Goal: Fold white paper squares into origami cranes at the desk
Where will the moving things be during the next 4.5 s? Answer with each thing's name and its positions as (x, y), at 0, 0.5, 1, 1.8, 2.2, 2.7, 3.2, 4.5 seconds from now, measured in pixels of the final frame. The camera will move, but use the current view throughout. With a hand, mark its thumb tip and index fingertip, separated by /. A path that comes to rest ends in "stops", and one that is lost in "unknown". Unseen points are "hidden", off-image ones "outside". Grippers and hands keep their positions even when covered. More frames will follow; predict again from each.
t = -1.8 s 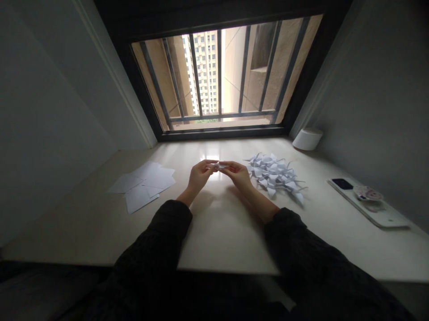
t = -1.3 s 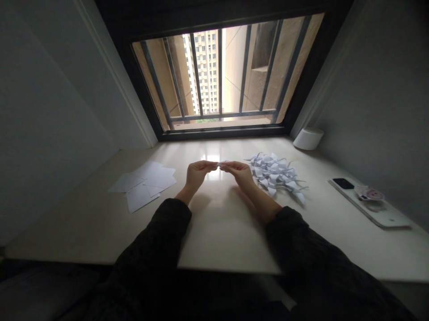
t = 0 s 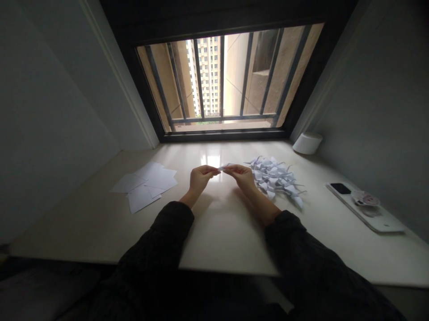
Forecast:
left hand: (220, 171)/(217, 170) (220, 171)/(218, 164) (220, 170)/(218, 164) (222, 171)/(220, 165) (222, 171)/(221, 166) (223, 172)/(220, 164) (222, 171)/(220, 167) (228, 177)/(225, 168)
right hand: (224, 171)/(225, 168) (224, 171)/(225, 168) (224, 171)/(224, 167) (226, 169)/(228, 166) (227, 168)/(229, 166) (228, 168)/(230, 166) (227, 169)/(229, 167) (231, 166)/(241, 164)

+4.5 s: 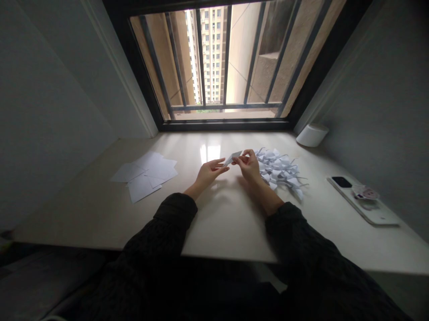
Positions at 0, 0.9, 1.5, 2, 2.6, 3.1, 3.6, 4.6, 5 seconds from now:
partly folded white paper crane: (232, 159) (228, 162) (240, 155) (224, 165) (221, 159) (220, 160) (220, 161) (225, 158) (227, 158)
left hand: (229, 169)/(226, 159) (227, 168)/(226, 172) (228, 173)/(227, 172) (224, 164)/(224, 164) (223, 163)/(221, 159) (224, 164)/(222, 160) (224, 164)/(222, 162) (224, 162)/(220, 156) (225, 164)/(224, 161)
right hand: (233, 157)/(243, 156) (224, 165)/(221, 165) (236, 154)/(235, 156) (221, 169)/(223, 155) (226, 160)/(225, 159) stops

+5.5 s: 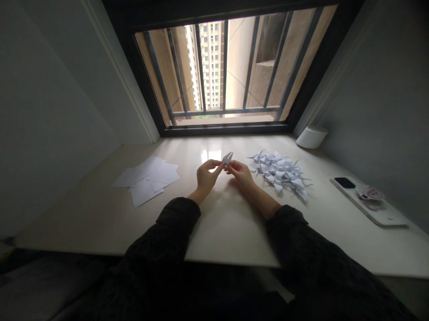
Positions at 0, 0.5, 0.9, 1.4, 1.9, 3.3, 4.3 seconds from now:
partly folded white paper crane: (227, 160) (223, 166) (223, 166) (218, 164) (217, 164) (217, 164) (222, 166)
left hand: (225, 164)/(223, 163) (224, 165)/(224, 166) (223, 164)/(223, 166) (217, 160)/(217, 166) (216, 160)/(215, 165) (217, 160)/(217, 166) (221, 162)/(223, 168)
right hand: (225, 166)/(225, 167) (225, 166)/(224, 167) (224, 166)/(223, 169) (223, 168)/(220, 162) (223, 171)/(219, 163) (218, 176)/(216, 167) (223, 171)/(222, 169)

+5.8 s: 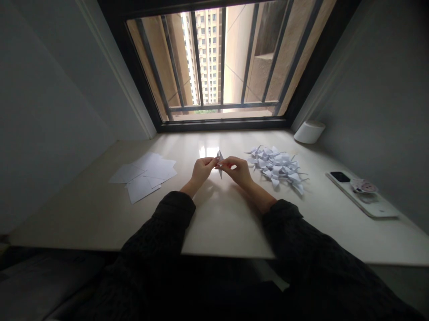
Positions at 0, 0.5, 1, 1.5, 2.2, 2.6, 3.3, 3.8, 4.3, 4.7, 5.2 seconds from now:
left hand: (218, 158)/(220, 165) (219, 159)/(220, 166) (219, 156)/(220, 162) (219, 157)/(222, 159) (220, 157)/(221, 159) (220, 156)/(221, 159) (217, 156)/(219, 157) (217, 155)/(219, 159) (217, 154)/(218, 158) (220, 156)/(221, 158) (217, 154)/(218, 155)
right hand: (218, 166)/(219, 165) (217, 166)/(218, 167) (220, 163)/(220, 165) (223, 158)/(223, 159) (222, 159)/(221, 160) (221, 160)/(225, 159) (218, 163)/(219, 164) (222, 159)/(221, 158) (220, 166)/(214, 168) (219, 166)/(217, 167) (219, 164)/(217, 163)

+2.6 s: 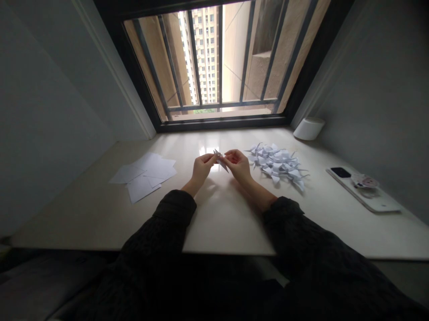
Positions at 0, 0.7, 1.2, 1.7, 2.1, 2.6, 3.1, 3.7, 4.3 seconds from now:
right hand: (221, 158)/(224, 156) (218, 161)/(219, 162) (222, 157)/(221, 156) (219, 164)/(214, 166) (219, 164)/(216, 165) (218, 162)/(217, 160) (221, 158)/(222, 155) (221, 160)/(223, 154) (221, 159)/(221, 158)

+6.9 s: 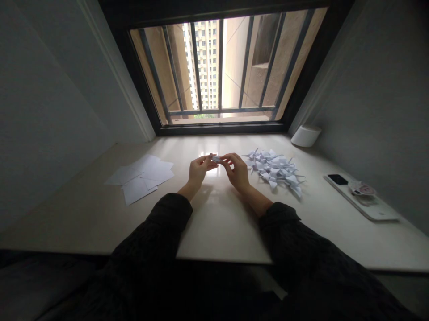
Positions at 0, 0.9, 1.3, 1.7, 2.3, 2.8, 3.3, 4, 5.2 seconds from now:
partly folded white paper crane: (217, 159) (218, 161) (221, 162) (224, 158) (221, 161) (220, 161) (219, 161) (218, 161) (218, 170)
left hand: (213, 154)/(217, 156) (220, 165)/(219, 162) (221, 166)/(219, 155) (218, 162)/(219, 156) (215, 162)/(216, 159) (216, 162)/(216, 160) (217, 162)/(217, 160) (216, 161)/(215, 160) (221, 173)/(218, 170)
right hand: (221, 160)/(220, 160) (221, 168)/(221, 165) (222, 164)/(223, 165) (221, 160)/(221, 160) (220, 162)/(221, 158) (219, 164)/(220, 161) (219, 163)/(220, 162) (219, 162)/(222, 163) (219, 168)/(219, 168)

